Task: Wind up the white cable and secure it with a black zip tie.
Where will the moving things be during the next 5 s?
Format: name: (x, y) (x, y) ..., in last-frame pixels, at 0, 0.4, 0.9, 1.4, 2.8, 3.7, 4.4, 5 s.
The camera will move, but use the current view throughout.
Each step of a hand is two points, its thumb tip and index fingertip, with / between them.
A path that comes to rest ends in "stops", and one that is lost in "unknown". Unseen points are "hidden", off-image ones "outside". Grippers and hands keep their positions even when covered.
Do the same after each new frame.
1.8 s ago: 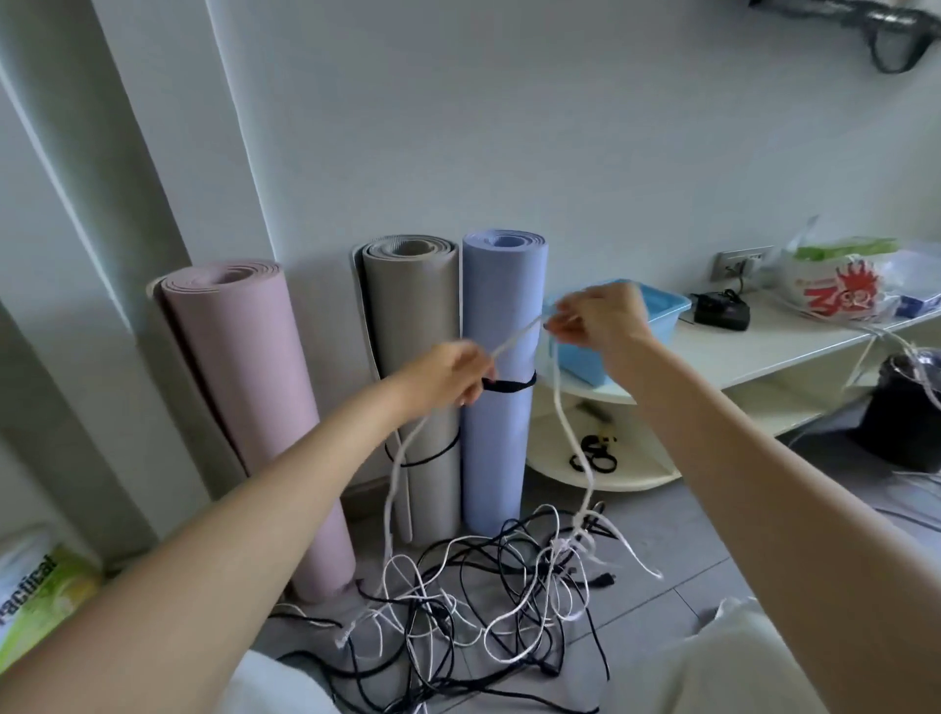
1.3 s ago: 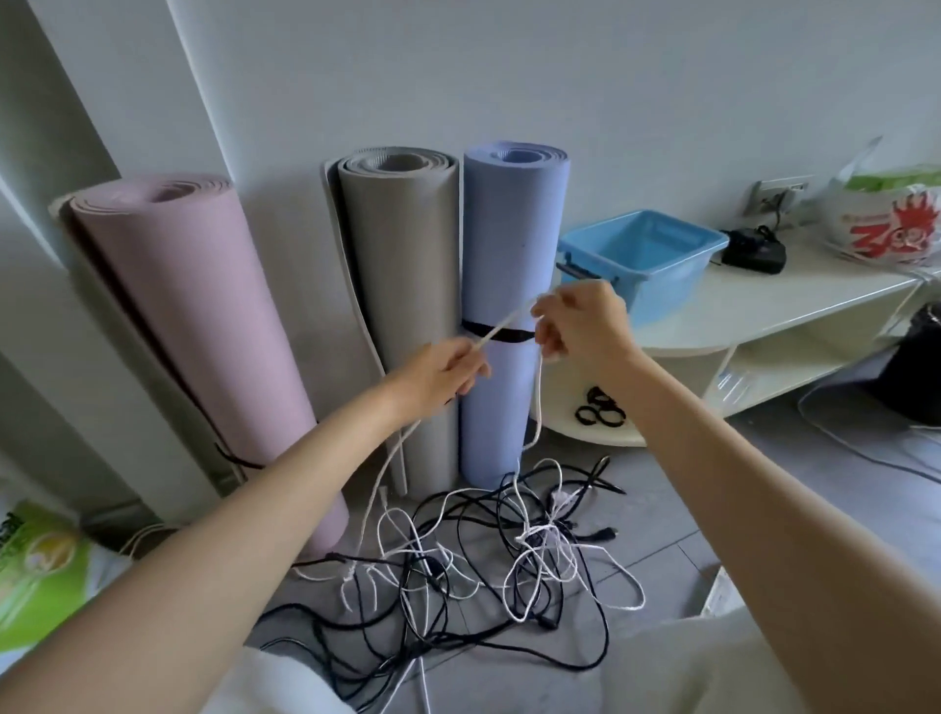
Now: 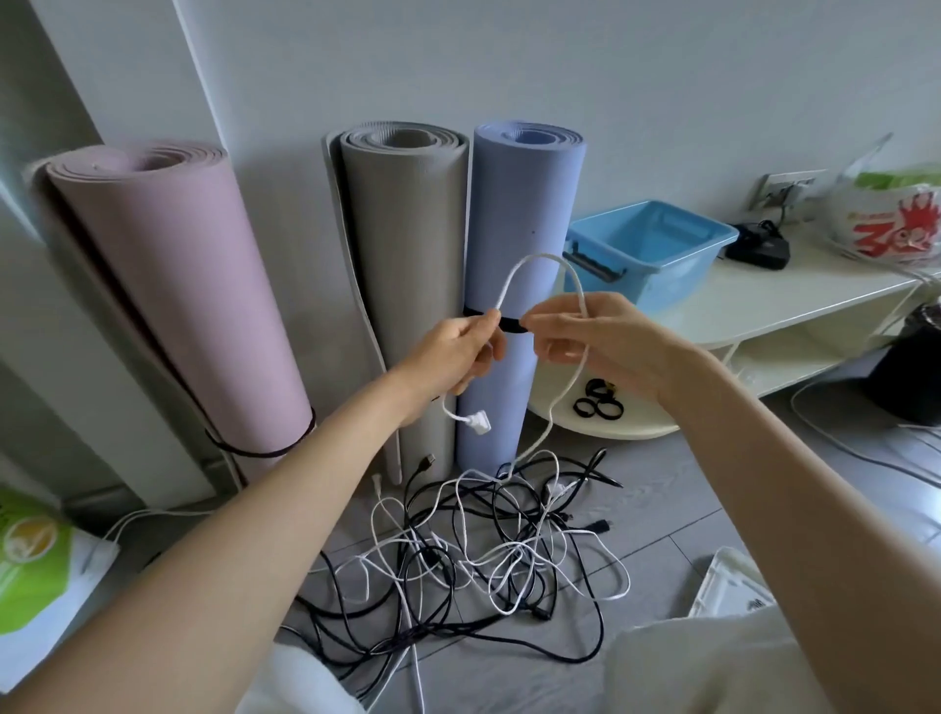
white power cable: (566, 346) (592, 328) (473, 382) (495, 389) (506, 392) (517, 445) (450, 366) (490, 394)
left hand: (498, 307)/(500, 354) (512, 354)/(494, 396) (491, 316)/(513, 303) (517, 354)/(546, 365) (529, 322)/(588, 322) (549, 407)/(590, 435) (474, 320)/(486, 300) (533, 335)/(593, 359)
right hand: (525, 320)/(521, 325) (653, 272)/(641, 288) (466, 395)/(503, 428) (548, 282)/(551, 300) (551, 362)/(575, 391) (589, 287)/(628, 316) (467, 376)/(526, 389) (550, 303)/(561, 344)

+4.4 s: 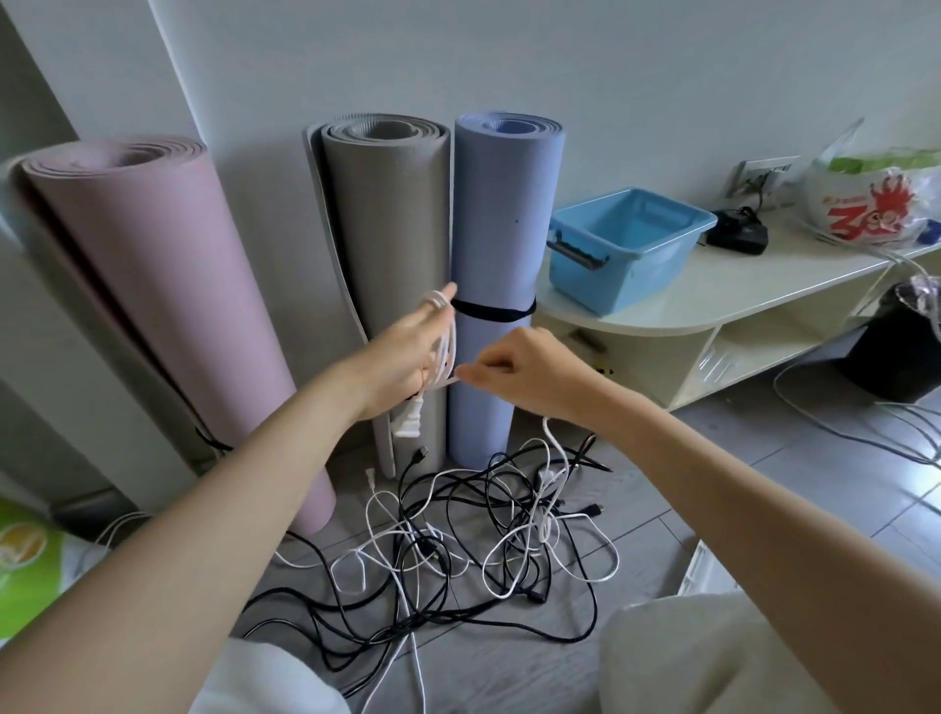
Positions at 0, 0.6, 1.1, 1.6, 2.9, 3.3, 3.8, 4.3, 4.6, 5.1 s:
white power cable: (438, 353) (477, 379) (385, 334) (498, 397) (490, 321) (430, 401) (491, 337) (458, 388) (503, 401) (480, 334)
left hand: (460, 307)/(471, 288) (517, 318)/(575, 340) (393, 290)/(392, 271) (526, 347)/(574, 355) (480, 258)/(512, 234) (488, 355)/(501, 358) (509, 260)/(553, 248) (525, 367)/(507, 319) (564, 410)/(598, 392) (505, 278)/(544, 256)
right hand: (455, 362)/(512, 372) (533, 289)/(545, 328) (451, 373)/(489, 410) (530, 271)/(564, 312) (474, 373)/(480, 383) (488, 340)/(543, 363) (519, 327)/(536, 365) (507, 294)/(559, 338) (547, 267)/(573, 315) (516, 305)/(535, 344)

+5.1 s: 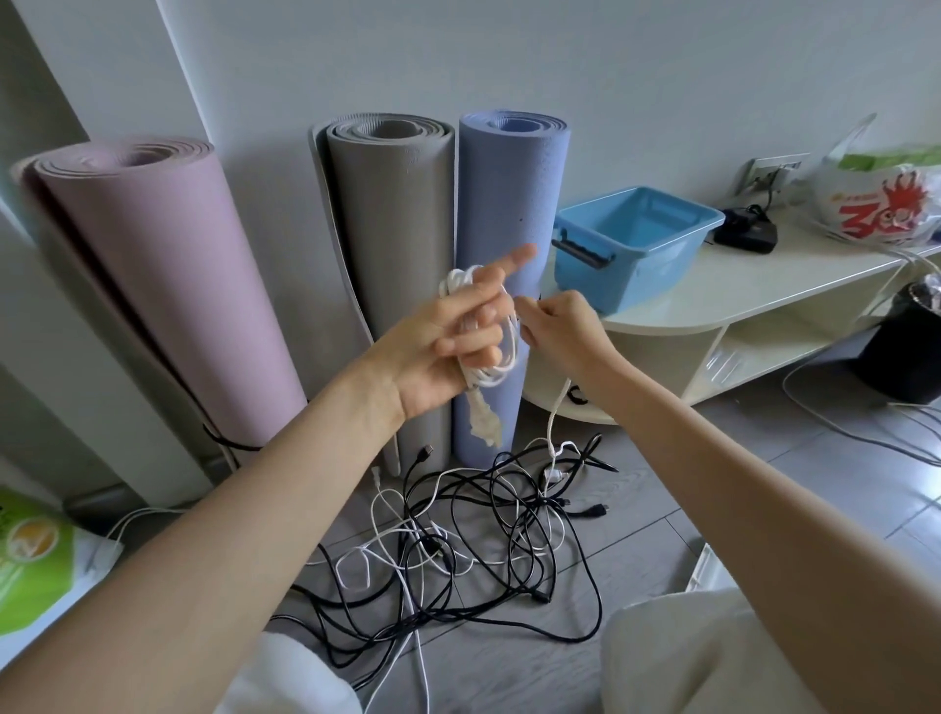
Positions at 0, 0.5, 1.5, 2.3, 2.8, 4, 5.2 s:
white power cable: (482, 331) (439, 325) (481, 333) (514, 381) (423, 328) (477, 357) (547, 425)
left hand: (507, 275)/(546, 253) (519, 327)/(472, 251) (508, 278)/(495, 234) (581, 395)/(634, 364) (487, 288)/(458, 254) (489, 328)/(498, 341) (541, 398)/(541, 414)
right hand: (519, 303)/(538, 342) (483, 349)/(535, 391) (489, 386)/(503, 408) (524, 335)/(514, 334) (471, 383)/(492, 427) (516, 339)/(502, 337) (566, 401)/(554, 417)

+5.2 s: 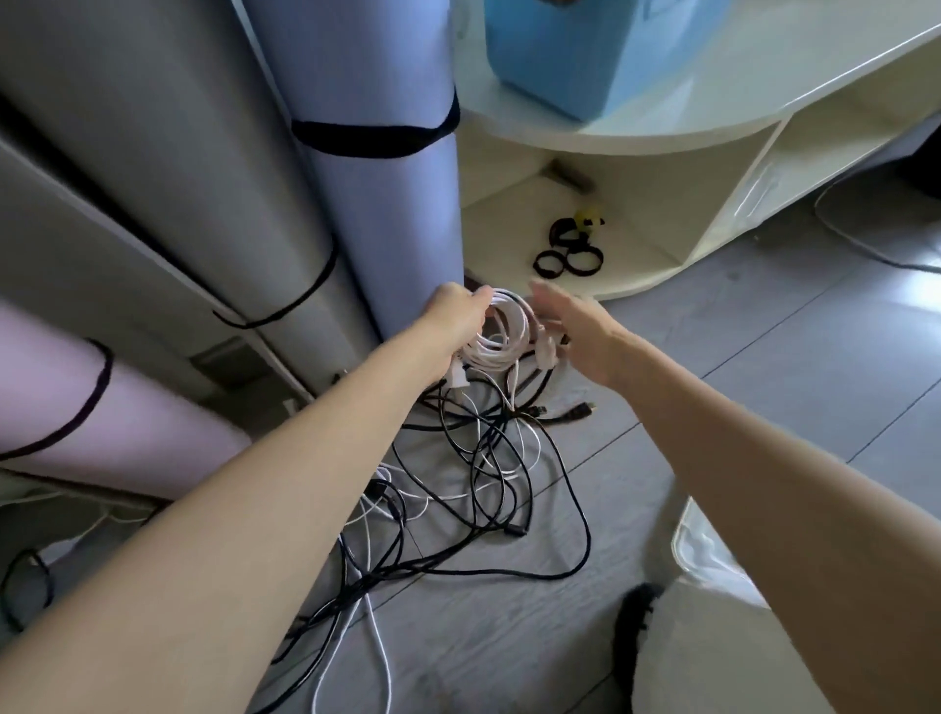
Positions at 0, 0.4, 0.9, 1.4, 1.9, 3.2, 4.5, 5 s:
white power cable: (497, 331) (517, 355) (518, 348) (524, 348) (498, 347) (406, 366) (432, 338) (233, 373)
black cable tie strap: (566, 234) (566, 234) (566, 234) (564, 222) (558, 226) (495, 281) (495, 228) (297, 308)
left hand: (485, 288)/(486, 316) (516, 319)/(520, 342) (515, 312)/(520, 335) (524, 311)/(531, 337) (499, 306)/(503, 334) (410, 272)/(419, 326) (438, 277)/(437, 317) (227, 211)/(234, 305)
right hand: (525, 285)/(511, 311) (583, 293)/(581, 274) (596, 269)/(589, 260) (587, 239)/(571, 232) (567, 213)/(564, 212) (545, 252)/(562, 261) (518, 248)/(512, 246) (265, 269)/(225, 260)

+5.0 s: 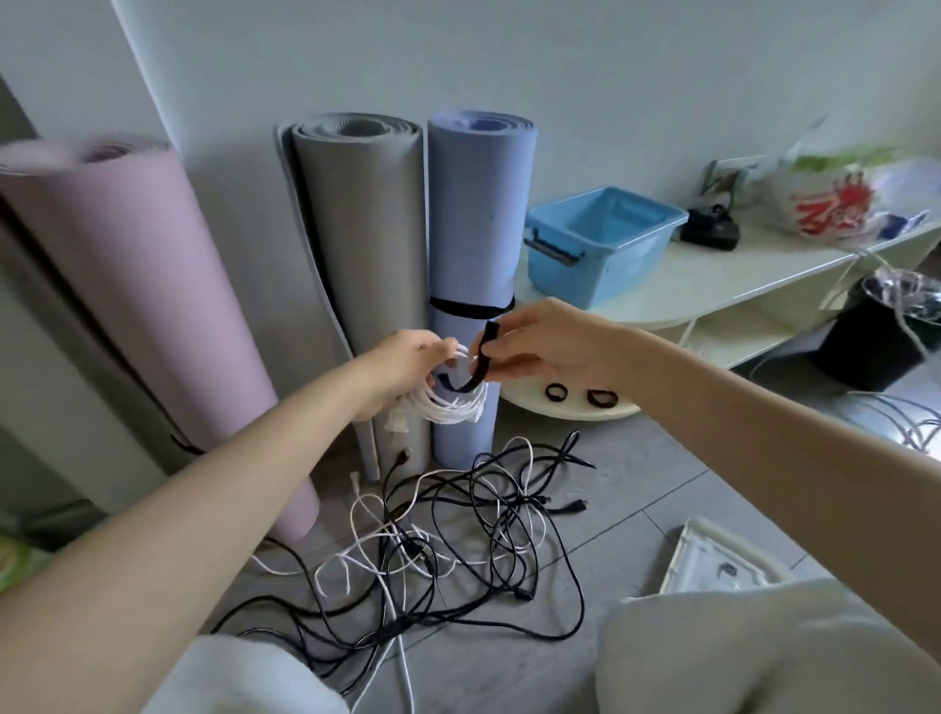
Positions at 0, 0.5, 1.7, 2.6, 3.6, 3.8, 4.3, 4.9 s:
white power cable: (447, 390) (460, 417) (479, 442) (490, 417) (476, 394) (464, 405) (469, 397) (481, 389)
black cable tie strap: (478, 368) (483, 363) (493, 396) (507, 379) (474, 342) (463, 351) (475, 334) (493, 329)
left hand: (461, 336)/(456, 365) (474, 372)/(490, 394) (486, 398)/(491, 420) (501, 370)/(507, 375) (490, 372)/(491, 350) (473, 386)/(470, 371) (475, 370)/(459, 359) (486, 353)/(471, 333)
right hand: (484, 352)/(466, 349) (486, 371)/(474, 357) (465, 365)/(464, 383) (489, 343)/(486, 357) (479, 337)/(458, 371) (471, 376)/(451, 370) (454, 344)/(474, 369) (476, 335)/(471, 346)

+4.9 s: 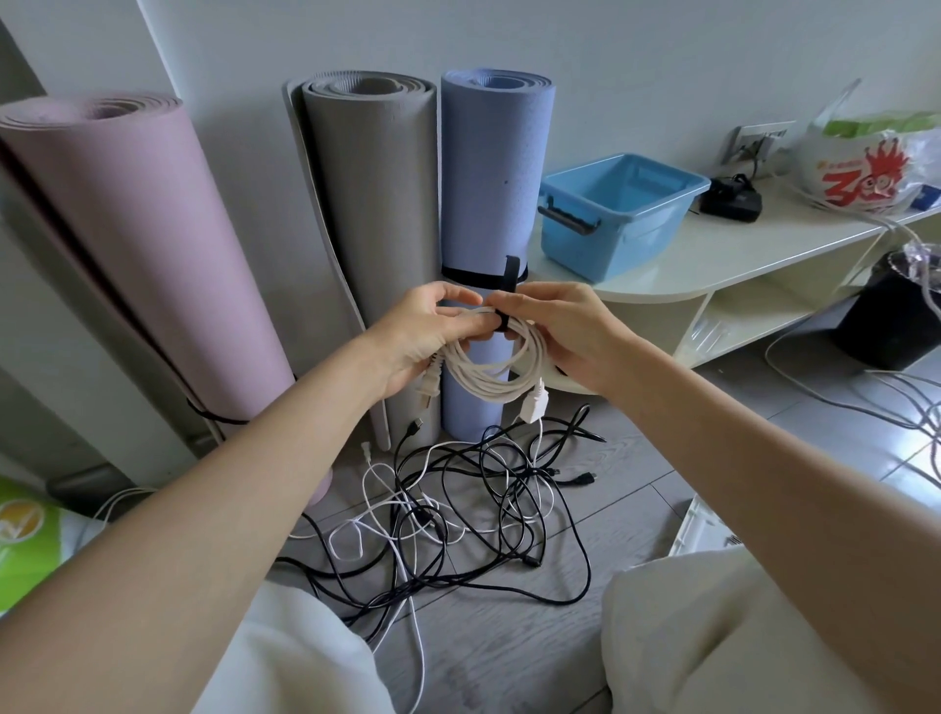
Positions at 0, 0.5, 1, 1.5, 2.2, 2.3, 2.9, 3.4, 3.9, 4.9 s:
white power cable: (494, 356) (495, 348) (516, 345) (506, 336) (475, 353) (477, 354) (489, 365) (515, 334) (511, 329) (620, 177)
black cable tie strap: (507, 294) (505, 299) (521, 304) (508, 316) (477, 324) (481, 319) (504, 319) (531, 294) (524, 290) (635, 158)
left hand: (499, 320)/(485, 299) (497, 311)/(496, 317) (528, 315)/(517, 303) (503, 308)/(501, 304) (475, 333)/(473, 333) (480, 331)/(473, 333) (500, 331)/(497, 330) (533, 309)/(523, 297) (523, 302)/(529, 285) (592, 211)/(602, 202)
right hand: (489, 301)/(485, 313) (492, 285)/(486, 298) (509, 303)/(518, 313) (504, 306)/(497, 322) (473, 353)/(478, 314) (474, 334)/(481, 323) (498, 299)/(499, 309) (517, 289)/(519, 300) (534, 274)/(507, 296) (644, 168)/(643, 174)

